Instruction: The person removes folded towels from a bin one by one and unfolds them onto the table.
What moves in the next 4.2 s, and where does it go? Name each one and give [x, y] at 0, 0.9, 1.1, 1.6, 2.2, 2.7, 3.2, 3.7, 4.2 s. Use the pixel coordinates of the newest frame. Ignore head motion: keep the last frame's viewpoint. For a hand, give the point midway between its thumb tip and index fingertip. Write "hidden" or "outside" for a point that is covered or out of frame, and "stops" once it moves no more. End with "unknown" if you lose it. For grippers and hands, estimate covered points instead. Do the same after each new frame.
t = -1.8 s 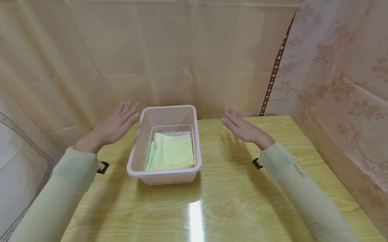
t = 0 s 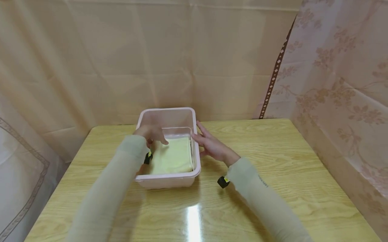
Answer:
pale yellow towel: [171, 155] [172, 155] [172, 155] [171, 155] [173, 152] [172, 146] [169, 137] [173, 125] [187, 112]
left hand: [166, 141] [163, 146] [159, 144] [162, 145] [166, 138] [173, 126] [172, 118] [176, 107] [188, 92]
right hand: [194, 126] [195, 127] [195, 128] [195, 128] [196, 126] [195, 128] [193, 129] [192, 125] [195, 115]

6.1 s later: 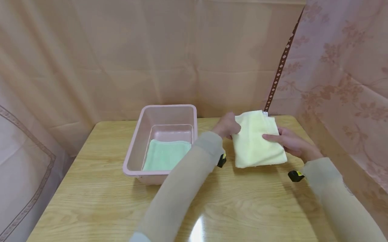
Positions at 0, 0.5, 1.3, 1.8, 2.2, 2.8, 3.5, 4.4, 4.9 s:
pale yellow towel: [257, 140] [250, 142] [248, 145] stops
left hand: [237, 124] [231, 126] [230, 139] [231, 139] [233, 136] [266, 155] [264, 154] [254, 140] [223, 131]
right hand: [262, 134] [256, 137] [254, 137] [254, 136] [258, 134] [262, 140] stops

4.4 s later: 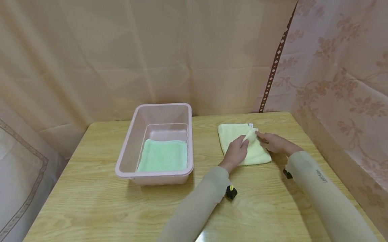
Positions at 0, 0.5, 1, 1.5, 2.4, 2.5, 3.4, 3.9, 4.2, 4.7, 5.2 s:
pale yellow towel: [243, 144] [242, 144] [232, 145] stops
left hand: [249, 138] [218, 129] [202, 144] [207, 152] [214, 157] [214, 154] [212, 133] [210, 134] [211, 134] [212, 133] [218, 141]
right hand: [258, 137] [257, 137] [257, 137] [257, 138] [256, 138] [257, 136] [253, 130] [253, 130] [254, 133] [258, 128] [259, 130]

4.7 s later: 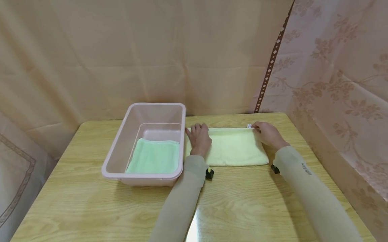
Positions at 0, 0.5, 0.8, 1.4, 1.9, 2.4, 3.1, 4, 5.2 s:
pale yellow towel: [224, 147] [224, 146] [224, 147] [224, 162] [225, 168] [226, 172] [226, 172] [227, 171] [241, 168]
left hand: [207, 133] [212, 141] [214, 157] [208, 194] [208, 211] [211, 214] [224, 166] [216, 168] [231, 164]
right hand: [253, 129] [254, 131] [258, 142] [271, 181] [281, 207] [278, 213] [253, 158] [243, 165] [253, 160]

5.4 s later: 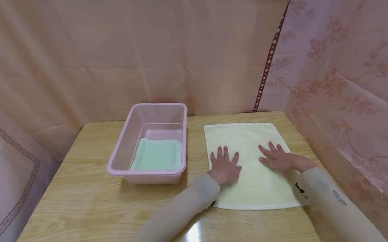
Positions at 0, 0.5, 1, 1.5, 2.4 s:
pale yellow towel: [250, 162] [264, 156] [267, 153] stops
left hand: [241, 159] [256, 152] [259, 151] [259, 150] [255, 149]
right hand: [260, 153] [275, 147] [278, 145] [278, 144] [278, 136]

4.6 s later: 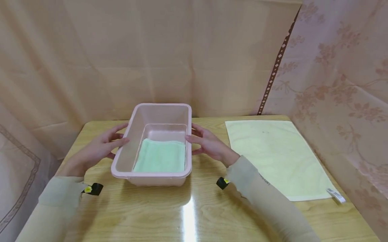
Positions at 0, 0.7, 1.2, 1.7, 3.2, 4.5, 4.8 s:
pink plastic bin: [156, 143] [146, 146] [128, 146] [110, 146] [98, 146] stops
mint green towel: [161, 156] [151, 159] [133, 160] [116, 160] [102, 159] stops
left hand: [131, 132] [117, 134] [99, 135] [82, 136] [68, 132] [107, 137] [108, 137]
right hand: [187, 130] [175, 132] [157, 132] [140, 132] [124, 132] [129, 137] [123, 140]

